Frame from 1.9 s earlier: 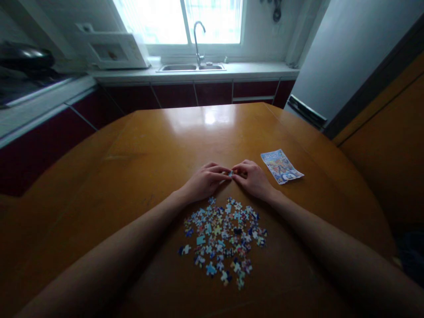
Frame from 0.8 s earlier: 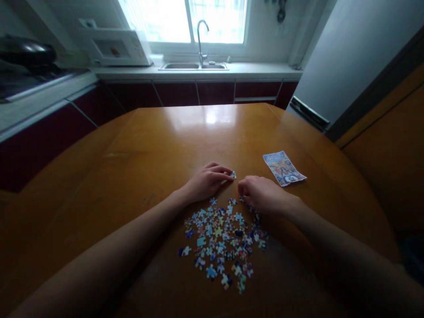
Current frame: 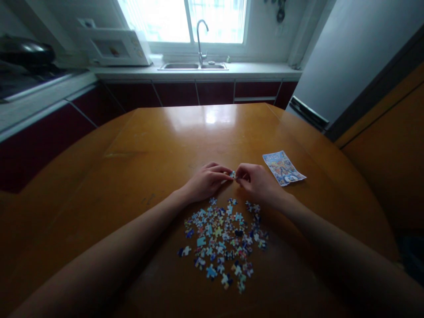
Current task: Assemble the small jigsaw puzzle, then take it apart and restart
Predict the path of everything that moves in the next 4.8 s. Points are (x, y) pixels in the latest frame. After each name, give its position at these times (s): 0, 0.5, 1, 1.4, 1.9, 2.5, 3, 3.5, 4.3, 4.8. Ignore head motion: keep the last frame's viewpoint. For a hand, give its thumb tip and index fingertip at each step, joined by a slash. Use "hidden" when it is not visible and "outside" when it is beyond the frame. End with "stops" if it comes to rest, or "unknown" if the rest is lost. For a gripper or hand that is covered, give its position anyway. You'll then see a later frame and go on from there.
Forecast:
pale blue patterned jigsaw piece: (238, 178) (241, 168) (241, 167) (241, 167) (240, 167) (235, 171) (231, 180) stops
right hand: (240, 180)/(237, 183) (240, 170)/(239, 164) (241, 169)/(238, 164) (242, 168)/(237, 164) (241, 169)/(238, 165) (237, 171)/(235, 170) (233, 180)/(231, 180) (233, 182)/(232, 182) stops

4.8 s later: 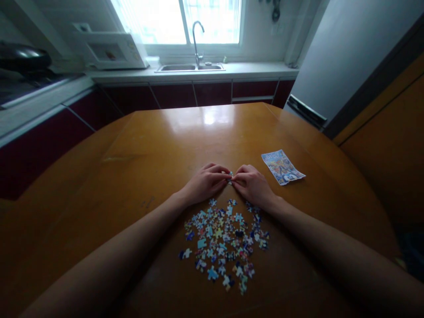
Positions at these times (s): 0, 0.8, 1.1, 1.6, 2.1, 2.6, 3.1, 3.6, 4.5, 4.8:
right hand: (233, 182)/(232, 185) (235, 177)/(233, 178) (234, 179)/(232, 179) (232, 181)/(232, 179) (234, 178)/(233, 178) stops

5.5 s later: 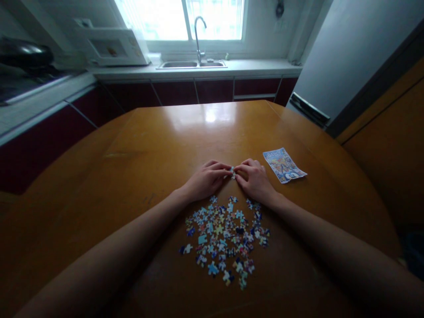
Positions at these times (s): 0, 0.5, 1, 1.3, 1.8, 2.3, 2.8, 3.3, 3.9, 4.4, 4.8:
dark multicolored jigsaw piece: (227, 223) (226, 223) (225, 222) (224, 222) (236, 191) (247, 161) (235, 177) (233, 181) stops
right hand: (236, 174)/(233, 173) (229, 216)/(228, 223) (230, 222)/(229, 225) (232, 222)/(228, 224) (228, 222)/(230, 229) (250, 157)/(245, 159) (238, 174)/(234, 175) (238, 177)/(235, 180) (236, 180)/(233, 180) (236, 181)/(234, 180) (235, 181)/(237, 182)

